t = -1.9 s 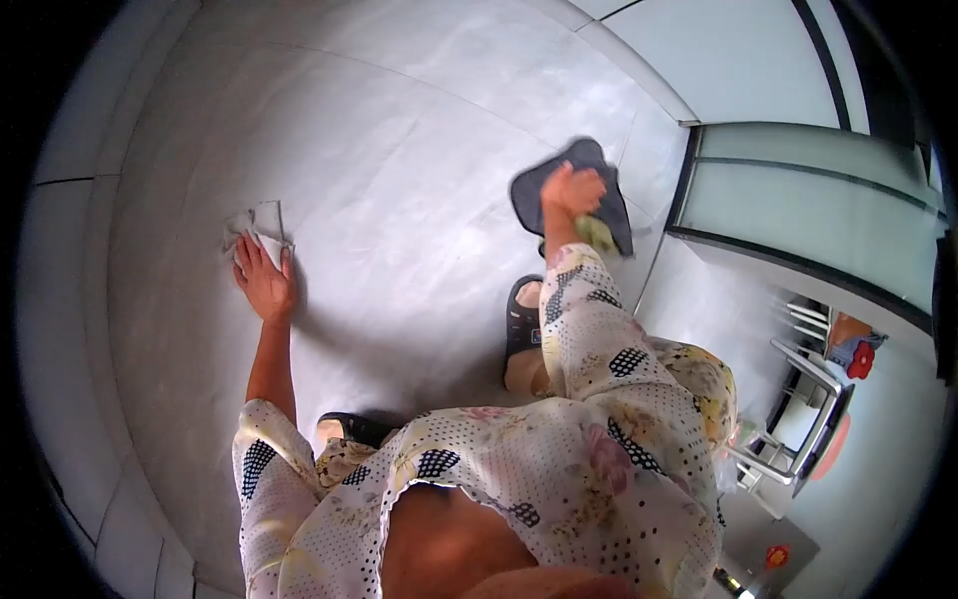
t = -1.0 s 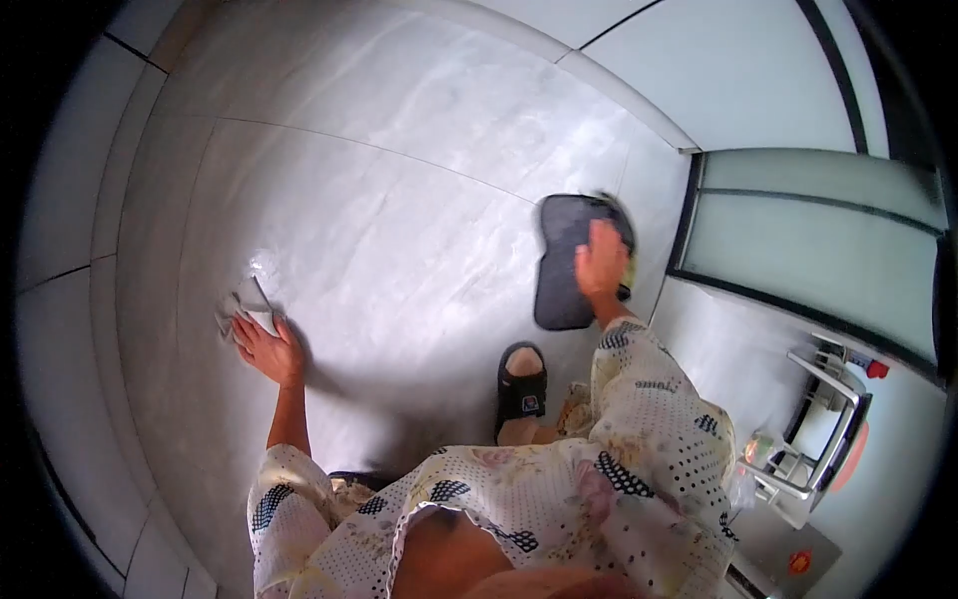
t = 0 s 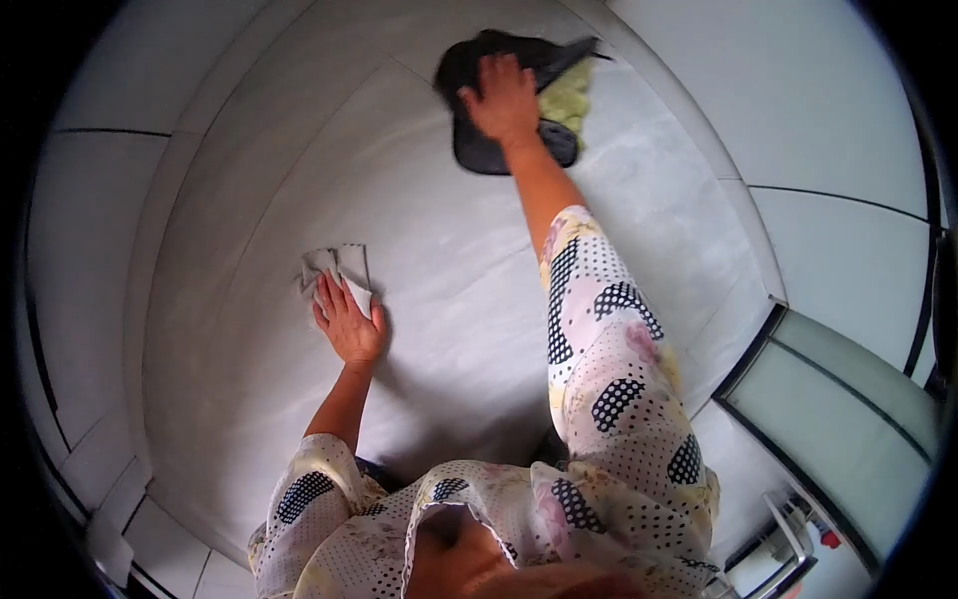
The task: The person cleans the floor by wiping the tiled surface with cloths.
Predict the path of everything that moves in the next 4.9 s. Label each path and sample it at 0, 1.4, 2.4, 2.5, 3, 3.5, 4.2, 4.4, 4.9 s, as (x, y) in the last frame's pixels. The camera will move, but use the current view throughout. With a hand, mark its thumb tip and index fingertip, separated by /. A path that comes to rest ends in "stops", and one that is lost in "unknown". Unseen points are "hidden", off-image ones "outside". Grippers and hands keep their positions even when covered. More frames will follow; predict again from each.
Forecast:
dark gray and green cloth: (513, 99) (640, 147) (661, 90) (582, 21) (686, 34) (748, 131) outside stops
white wiping cloth: (338, 277) (423, 66) (410, 7) (415, 7) outside outside (381, 4) (376, 8) (373, 12)
left hand: (372, 301)/(341, 276) (411, 48)/(421, 23) (401, 32)/outside (397, 33)/outside (412, 16)/outside (415, 6)/outside unknown
right hand: (463, 91)/(486, 56) (589, 95)/(605, 91) (628, 57)/(642, 53) outside (760, 18)/(750, 10) (757, 96)/(781, 127) outside outside outside

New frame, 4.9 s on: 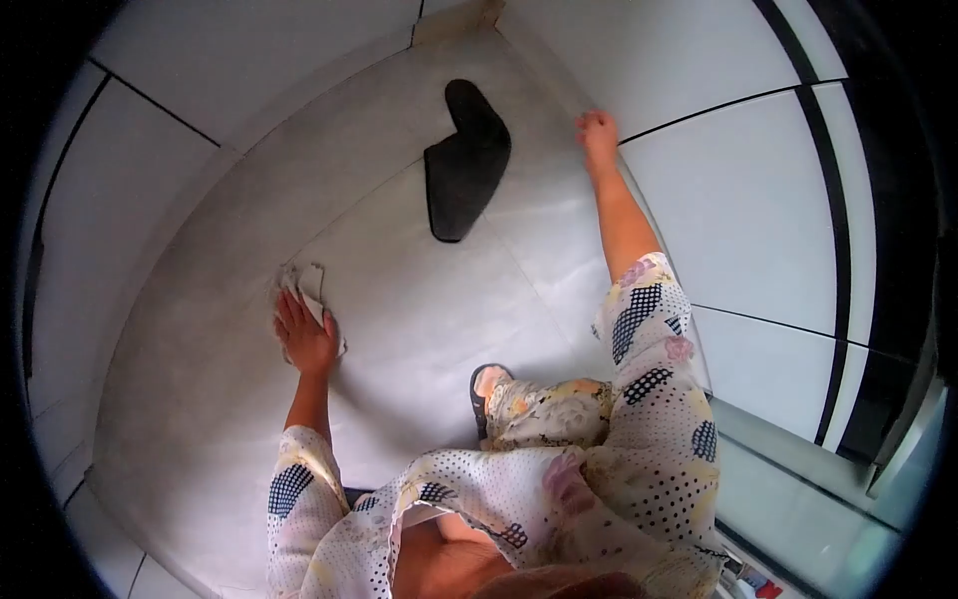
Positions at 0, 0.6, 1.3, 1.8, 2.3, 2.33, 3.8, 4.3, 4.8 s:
dark gray and green cloth: (467, 162) (492, 213) (780, 241) (663, 43) (589, 182) (589, 188) (343, 165) (393, 142) (425, 193)
white wiping cloth: (305, 302) (316, 298) (319, 311) (317, 315) (291, 320) (291, 318) (323, 325) (321, 323) (319, 339)
left hand: (324, 312)/(294, 292) (334, 308)/(304, 288) (331, 325)/(305, 302) (328, 326)/(303, 306) (308, 333)/(278, 312) (309, 333)/(279, 312) (348, 348)/(324, 319) (337, 335)/(315, 306) (337, 359)/(316, 328)
right hand: (583, 112)/(581, 109) (508, 220)/(511, 199) (809, 227)/(830, 228) (697, 72)/(694, 46) (597, 219)/(599, 202) (590, 235)/(593, 219) (310, 192)/(306, 170) (371, 165)/(367, 140) (406, 216)/(398, 184)

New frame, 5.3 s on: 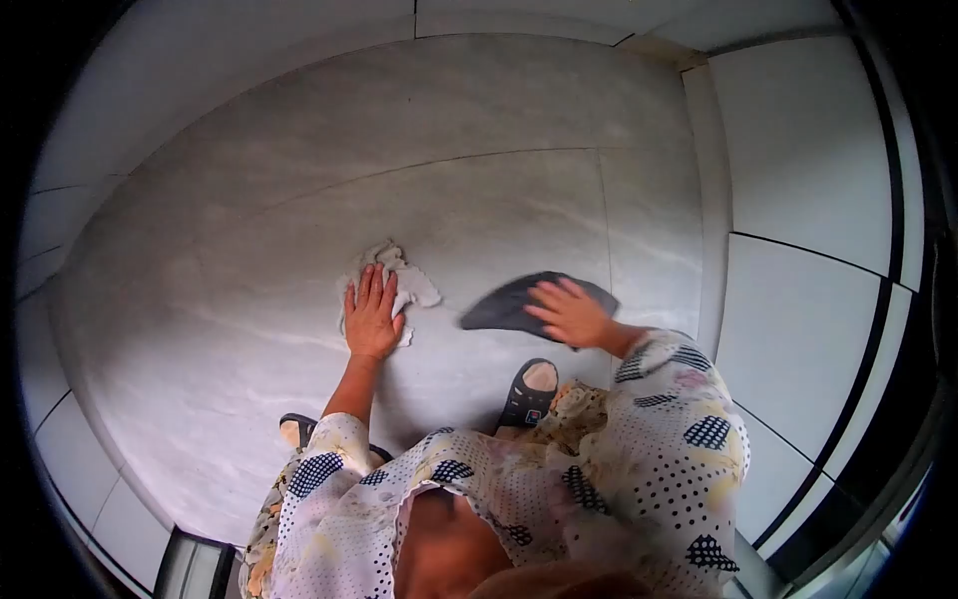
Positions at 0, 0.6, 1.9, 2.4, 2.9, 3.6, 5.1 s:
dark gray and green cloth: (536, 304) (547, 122) (685, 316) (538, 82) (589, 182) (732, 117) (650, 314)
white wiping cloth: (392, 288) (385, 288) (392, 293) (390, 289) (393, 295) (393, 293) (414, 299)
left hand: (396, 316)/(388, 275) (394, 320)/(386, 277) (394, 325)/(388, 280) (393, 327)/(386, 281) (393, 326)/(387, 283) (403, 330)/(395, 285) (419, 328)/(424, 284)
right hand: (547, 328)/(530, 303) (517, 126)/(530, 110) (676, 288)/(688, 290) (511, 131)/(498, 106) (611, 188)/(609, 165) (705, 111)/(724, 100) (622, 312)/(637, 303)

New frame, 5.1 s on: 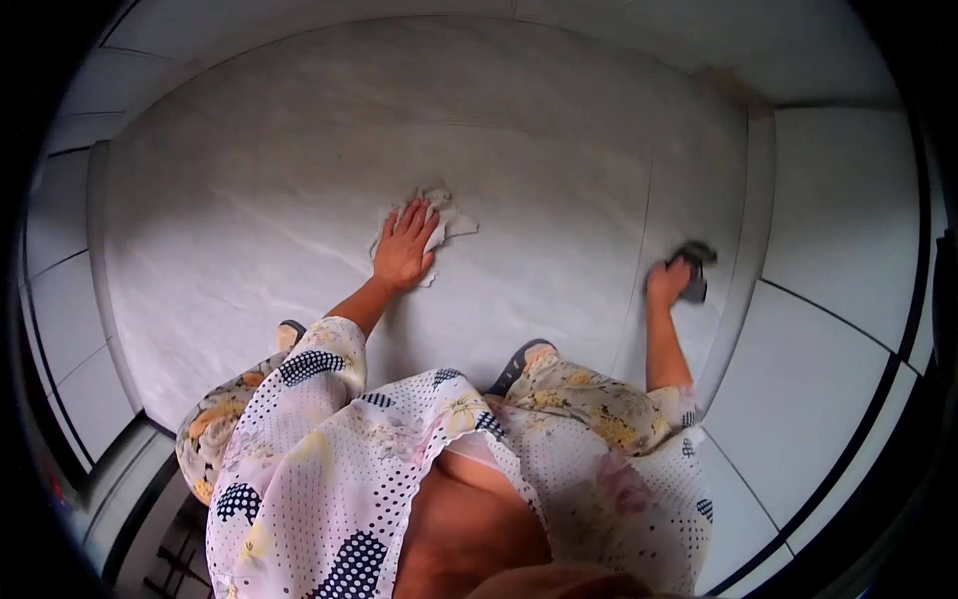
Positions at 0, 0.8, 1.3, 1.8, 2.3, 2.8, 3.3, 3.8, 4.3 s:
dark gray and green cloth: (690, 271) (349, 138) (610, 66) (348, 61) (499, 83) (374, 124) (384, 147) (615, 117) (611, 149)
white wiping cloth: (427, 228) (424, 242) (425, 230) (423, 240) (423, 230) (345, 171) (261, 233) (451, 260) (259, 228)
left hand: (430, 253)/(436, 214) (435, 269)/(442, 229) (433, 263)/(439, 225) (436, 274)/(443, 236) (432, 261)/(437, 224) (354, 200)/(339, 170) (255, 221)/(257, 225) (429, 266)/(439, 241) (284, 224)/(264, 209)
right hand: (659, 263)/(678, 255) (356, 149)/(340, 145) (618, 31)/(630, 22) (318, 89)/(313, 76) (529, 85)/(527, 70) (390, 159)/(390, 136) (401, 146)/(405, 129) (610, 134)/(627, 132) (602, 170)/(616, 170)

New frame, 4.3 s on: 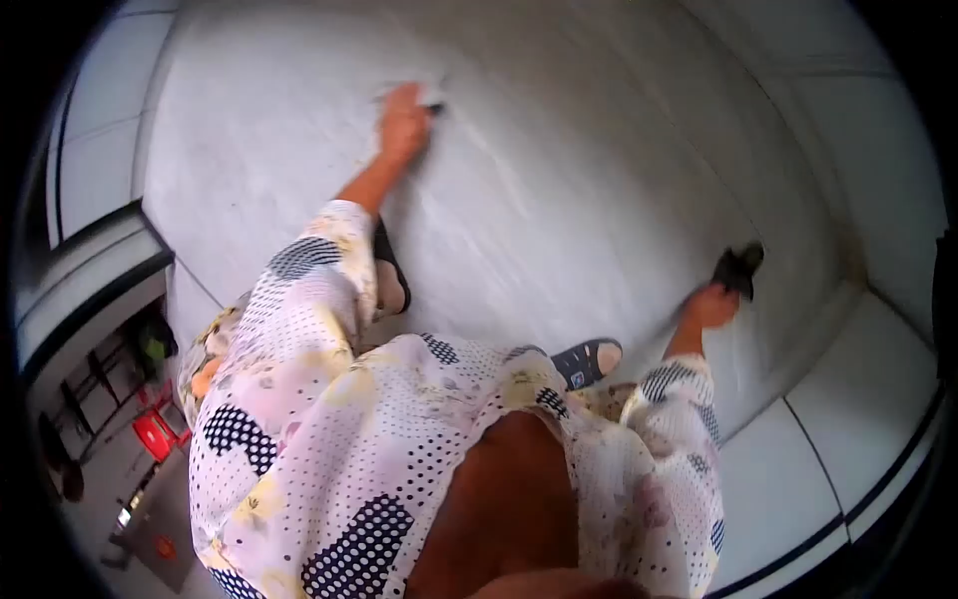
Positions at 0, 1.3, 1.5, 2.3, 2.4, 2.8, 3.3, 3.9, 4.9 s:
dark gray and green cloth: (737, 271) (722, 281) (651, 174) (625, 137) (641, 155) (742, 178) (697, 34) (390, 19) (424, 136)
white wiping cloth: (416, 102) (556, 190) (404, 90) (426, 108) (378, 89) (423, 87) (372, 123) (357, 117) (290, 202)
left hand: (444, 119)/(436, 90) (543, 187)/(563, 175) (390, 103)/(388, 91) (408, 123)/(426, 86) (370, 117)/(371, 80) (396, 138)/(389, 99) (381, 156)/(374, 113) (383, 138)/(370, 116) (304, 201)/(296, 195)
right hand: (721, 281)/(727, 288) (703, 279)/(709, 286) (633, 201)/(646, 196) (617, 174)/(634, 155) (634, 190)/(649, 172) (717, 185)/(726, 175) (669, 39)/(688, 27) (424, 2)/outside (455, 111)/(434, 110)

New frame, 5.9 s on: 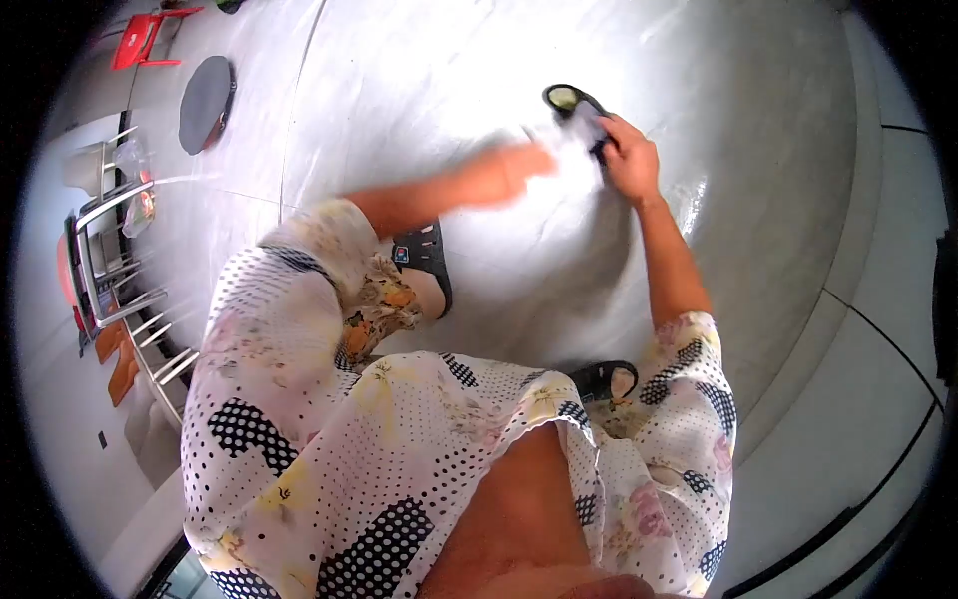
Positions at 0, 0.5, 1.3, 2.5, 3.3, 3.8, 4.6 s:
dark gray and green cloth: (582, 120) (725, 206) (727, 211) (726, 393) (636, 319) (628, 445) (642, 398)
white wiping cloth: (561, 150) (408, 98) (580, 128) (690, 255) (666, 138) (668, 138) (658, 92)
left hand: (518, 179)/(542, 171) (403, 100)/(413, 95) (563, 146)/(583, 140) (677, 229)/(704, 236) (651, 154)/(684, 149) (656, 145)/(680, 131) (654, 104)/(677, 90)
right hand: (613, 148)/(608, 121) (727, 237)/(740, 222) (728, 240)/(741, 226) (712, 395)/(727, 396) (605, 332)/(627, 332) (601, 438)/(609, 444) (607, 391)/(615, 392)

